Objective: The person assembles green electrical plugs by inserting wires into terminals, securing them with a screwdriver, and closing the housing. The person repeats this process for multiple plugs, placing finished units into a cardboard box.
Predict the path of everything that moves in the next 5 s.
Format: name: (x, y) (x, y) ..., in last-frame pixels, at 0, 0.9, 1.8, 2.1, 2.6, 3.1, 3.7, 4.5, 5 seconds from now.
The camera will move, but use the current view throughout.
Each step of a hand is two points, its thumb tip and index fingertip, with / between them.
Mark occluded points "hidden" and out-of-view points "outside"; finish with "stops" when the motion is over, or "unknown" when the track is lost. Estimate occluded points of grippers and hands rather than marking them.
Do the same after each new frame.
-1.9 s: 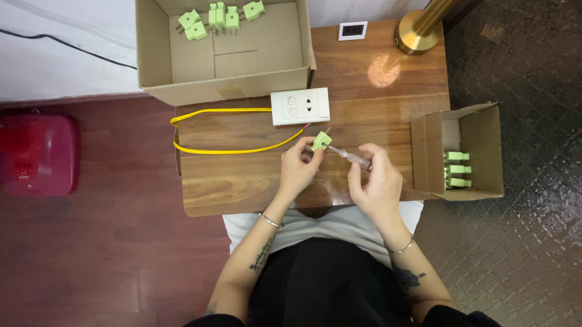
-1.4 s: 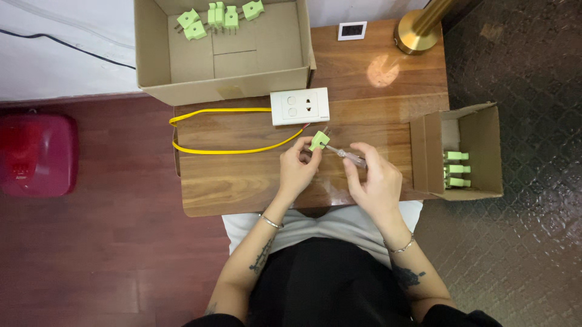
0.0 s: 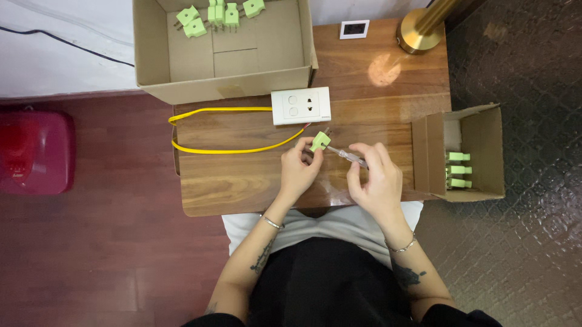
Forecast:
right hand: (354, 163)/(350, 149) (352, 163)/(353, 159) (352, 164)/(350, 160) (351, 163)/(349, 160) (347, 166)/(348, 158) (347, 166)/(346, 152) (347, 162)/(352, 163) stops

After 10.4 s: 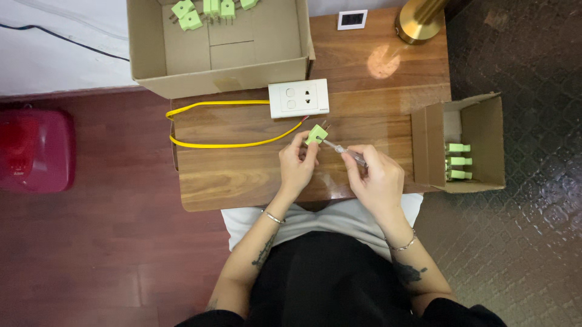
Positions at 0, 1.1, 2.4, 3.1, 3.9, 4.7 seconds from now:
clear-handled tester screwdriver: (345, 152) (341, 151) (374, 127) (359, 110) (363, 113) (363, 113)
left hand: (313, 144)/(315, 135) (314, 144)/(316, 135) (317, 143)/(316, 136) (331, 147)/(325, 134) (463, 143)/(473, 142) (447, 149)/(452, 150)
right hand: (345, 156)/(350, 153) (343, 156)/(345, 154) (376, 132)/(383, 132) (360, 124)/(368, 120) (385, 121)/(389, 110) (383, 119)/(388, 109)

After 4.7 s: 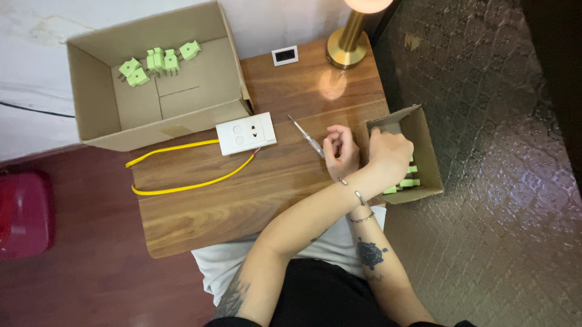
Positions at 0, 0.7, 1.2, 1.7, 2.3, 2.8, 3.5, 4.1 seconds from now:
left hand: (393, 159)/(398, 160) (396, 168)/(397, 166) (396, 152)/(399, 159) (398, 149)/(402, 158) (404, 151)/(409, 159) (403, 158)/(409, 164) (398, 167)/(403, 167) (402, 167)/(405, 167)

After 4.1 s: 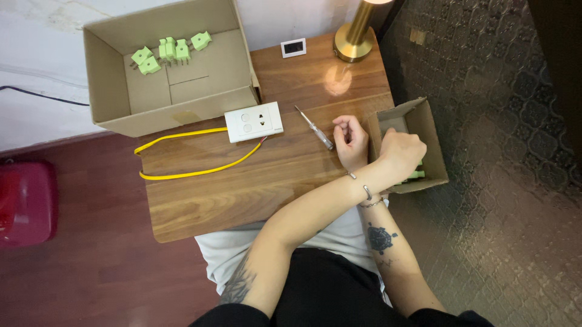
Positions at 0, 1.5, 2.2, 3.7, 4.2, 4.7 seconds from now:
light green electrical plug: (200, 41) (200, 41) (215, 43) (279, 160) stops
left hand: (404, 159)/(407, 159) (190, 45)/(193, 43) (209, 51)/(210, 39) (280, 175)/(290, 159) (283, 168)/(281, 158) (286, 162)/(279, 152)
right hand: (338, 127)/(334, 122) (336, 127)/(332, 123) (335, 128)/(330, 124) (333, 129)/(329, 126) (333, 130)/(329, 126) (323, 133)/(321, 128)

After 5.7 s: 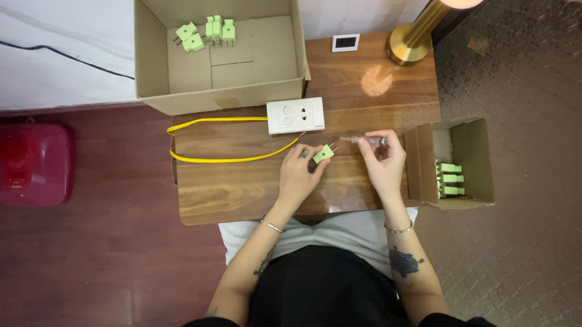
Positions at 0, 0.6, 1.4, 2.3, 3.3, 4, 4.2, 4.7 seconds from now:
clear-handled tester screwdriver: (364, 140) (342, 145) (335, 143) (330, 149) stops
right hand: (361, 140)/(368, 135) (330, 143)/(341, 141) (321, 142)/(332, 139) (325, 150)/(321, 151) (331, 146)/(320, 142) (325, 149)/(323, 144) (336, 141)/(320, 134) (320, 153)/(324, 144)

